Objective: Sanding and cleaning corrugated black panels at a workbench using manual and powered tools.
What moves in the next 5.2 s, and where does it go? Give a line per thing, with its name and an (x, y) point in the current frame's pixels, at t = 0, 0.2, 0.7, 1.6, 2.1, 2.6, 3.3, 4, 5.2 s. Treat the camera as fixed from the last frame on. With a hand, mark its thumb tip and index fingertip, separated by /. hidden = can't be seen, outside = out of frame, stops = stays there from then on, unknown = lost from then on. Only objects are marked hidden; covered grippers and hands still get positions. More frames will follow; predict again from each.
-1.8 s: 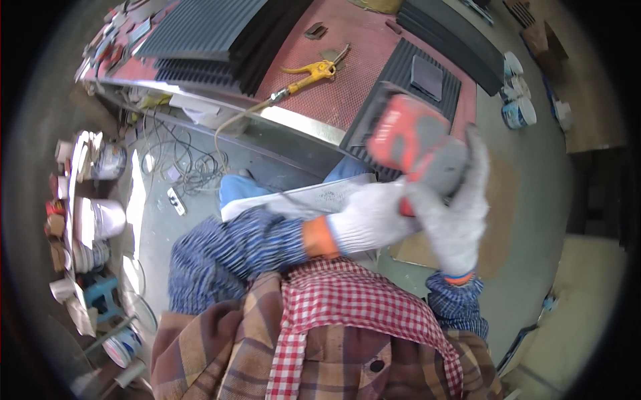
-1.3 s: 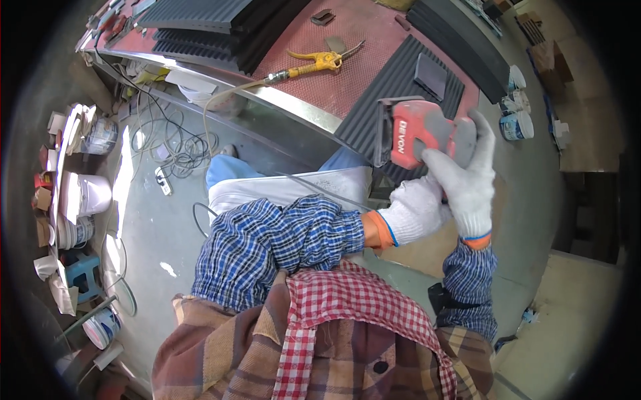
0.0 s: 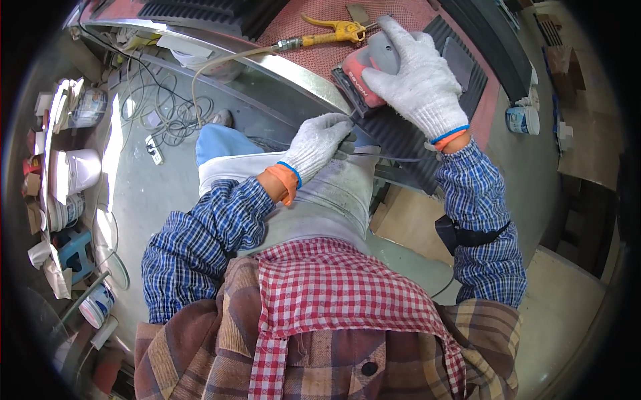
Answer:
red and gray electric sander: (369, 72) (367, 71) (363, 71) (370, 73) (382, 68) (386, 70) (368, 74) (389, 67) (362, 76)
right hand: (372, 73)/(385, 22) (372, 71)/(385, 21) (367, 68)/(381, 17) (373, 73)/(395, 25) (383, 67)/(407, 23) (391, 66)/(414, 25) (372, 72)/(392, 26) (389, 61)/(415, 23) (367, 77)/(372, 23)

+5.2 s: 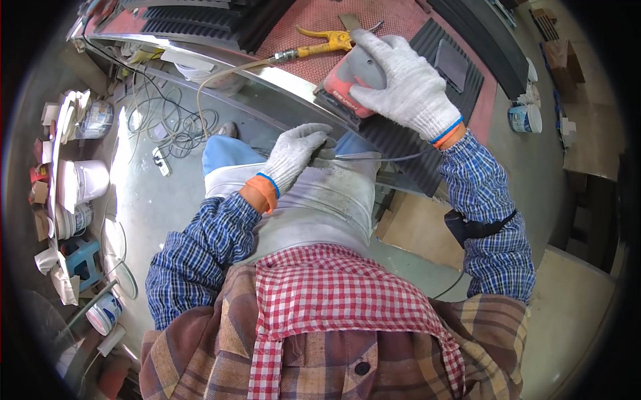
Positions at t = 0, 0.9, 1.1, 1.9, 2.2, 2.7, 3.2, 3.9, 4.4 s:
red and gray electric sander: (355, 84) (348, 85) (363, 71) (356, 83) (355, 87) (387, 64) (354, 92) (380, 63) (378, 64)
left hand: (323, 134)/(329, 131) (310, 132)/(316, 129) (311, 132)/(317, 128) (310, 131)/(315, 128) (309, 130)/(314, 128) (304, 130)/(309, 126) (304, 128)/(310, 126) (280, 133)/(287, 131) (281, 133)/(289, 130)
right hand: (359, 85)/(361, 32) (354, 89)/(357, 36) (364, 77)/(372, 26) (358, 88)/(367, 34) (359, 94)/(371, 41) (385, 63)/(408, 21) (355, 96)/(368, 42) (381, 61)/(402, 21) (373, 62)/(395, 24)

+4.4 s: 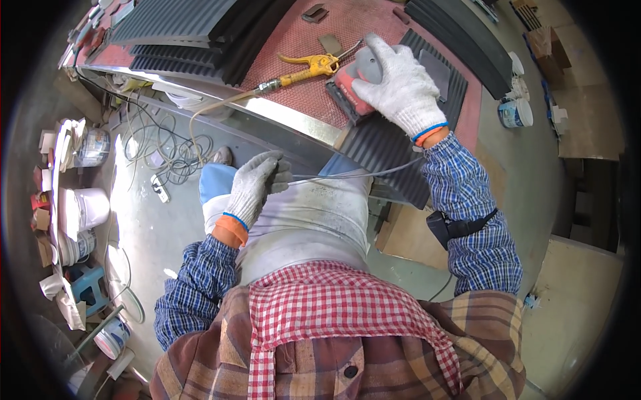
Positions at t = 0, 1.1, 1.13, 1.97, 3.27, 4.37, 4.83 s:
red and gray electric sander: (358, 84) (339, 109) (336, 115) (167, 247) (75, 45) (130, 28) (105, 15)
gray rectangular sanding pad: (435, 74) (435, 74) (435, 74) (435, 74) (435, 74) (431, 75) (415, 127)
left hand: (271, 160)/(280, 156) (266, 160)/(274, 154) (266, 159)/(275, 154) (227, 228)/(229, 208) (106, 83)/(97, 82) (133, 71)/(137, 65) (124, 63)/(118, 57)
right hand: (353, 83)/(371, 41) (339, 110)/(350, 61) (335, 118)/(346, 68) (170, 221)/(154, 180) (405, 170)/(422, 158) (407, 75)/(433, 62) (391, 160)/(414, 111)

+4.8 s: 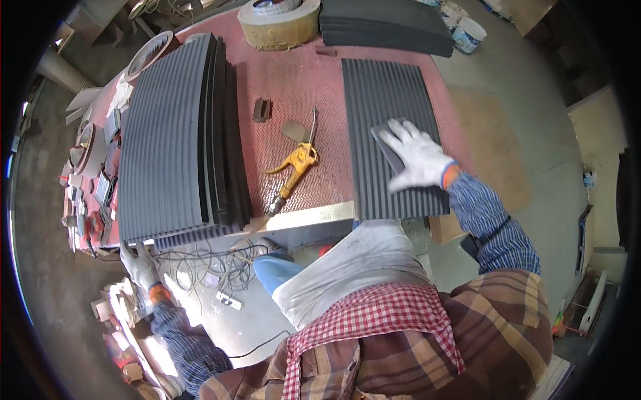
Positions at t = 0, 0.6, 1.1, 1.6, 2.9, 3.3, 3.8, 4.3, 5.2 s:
gray rectangular sanding pad: (395, 147) (371, 170) (350, 66) (341, 68) (378, 91) (383, 116) (390, 74) (423, 153) (435, 154)
left hand: (134, 244)/(125, 241) (348, 241)/(348, 210) (353, 222)/(359, 197) (356, 223)/(361, 199) (364, 218)/(376, 189) (361, 213)/(370, 183) (366, 212)/(375, 186) (361, 210)/(368, 180) (360, 212)/(366, 180)
right hand: (395, 186)/(385, 131) (367, 194)/(361, 159) (336, 76)/(336, 63) (331, 80)/(329, 65) (371, 113)/(368, 91) (375, 133)/(371, 113) (378, 87)/(378, 72) (419, 170)/(413, 148) (429, 172)/(424, 148)

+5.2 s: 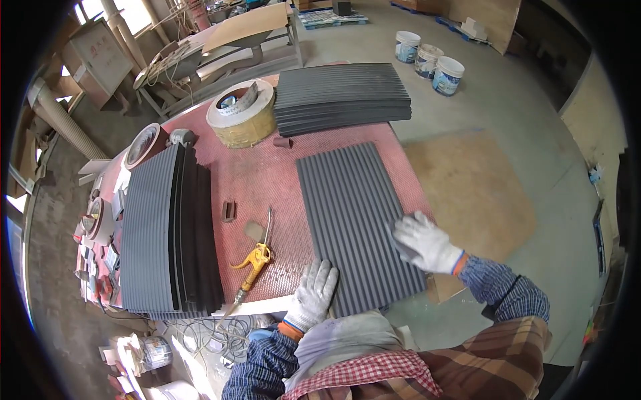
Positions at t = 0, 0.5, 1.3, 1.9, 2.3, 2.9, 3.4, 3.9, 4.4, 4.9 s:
gray rectangular sanding pad: (407, 236) (378, 164) (379, 148) (377, 160) (382, 212) (358, 166) (357, 183) (363, 206) (342, 155) (355, 229)
right hand: (404, 253)/(397, 230) (372, 179)/(373, 163) (369, 158)/(369, 146) (369, 173)/(369, 160) (380, 230)/(373, 208) (352, 180)/(350, 165) (353, 199)/(350, 184) (356, 224)/(351, 203) (334, 165)/(333, 153) (352, 244)/(344, 222)

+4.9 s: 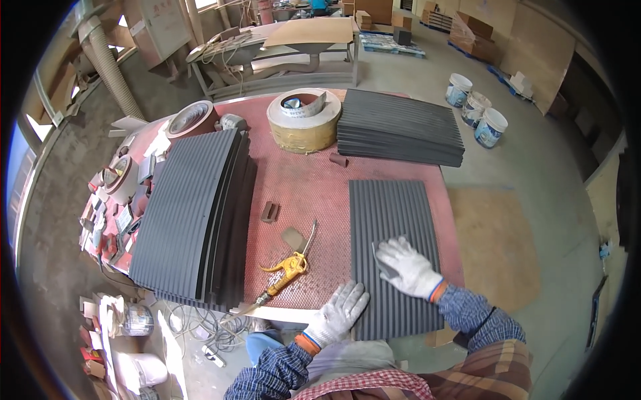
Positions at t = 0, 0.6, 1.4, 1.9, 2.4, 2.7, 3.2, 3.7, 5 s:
gray rectangular sanding pad: (389, 257) (384, 283) (344, 201) (390, 188) (416, 247) (414, 209) (419, 285) (404, 216) (368, 319)
left hand: (354, 315)/(365, 293) (353, 312)/(364, 289) (346, 316)/(357, 294) (347, 313)/(359, 295) (347, 311)/(357, 290) (346, 315)/(358, 294) (346, 309)/(357, 291) (349, 314)/(359, 293) (327, 310)/(354, 315)
right hand: (382, 270)/(379, 247) (374, 299)/(371, 273) (334, 215)/(340, 195) (377, 189)/(389, 175) (405, 261)/(409, 240) (404, 223)/(405, 211) (409, 299)/(411, 277) (391, 230)/(396, 212) (366, 331)/(363, 305)

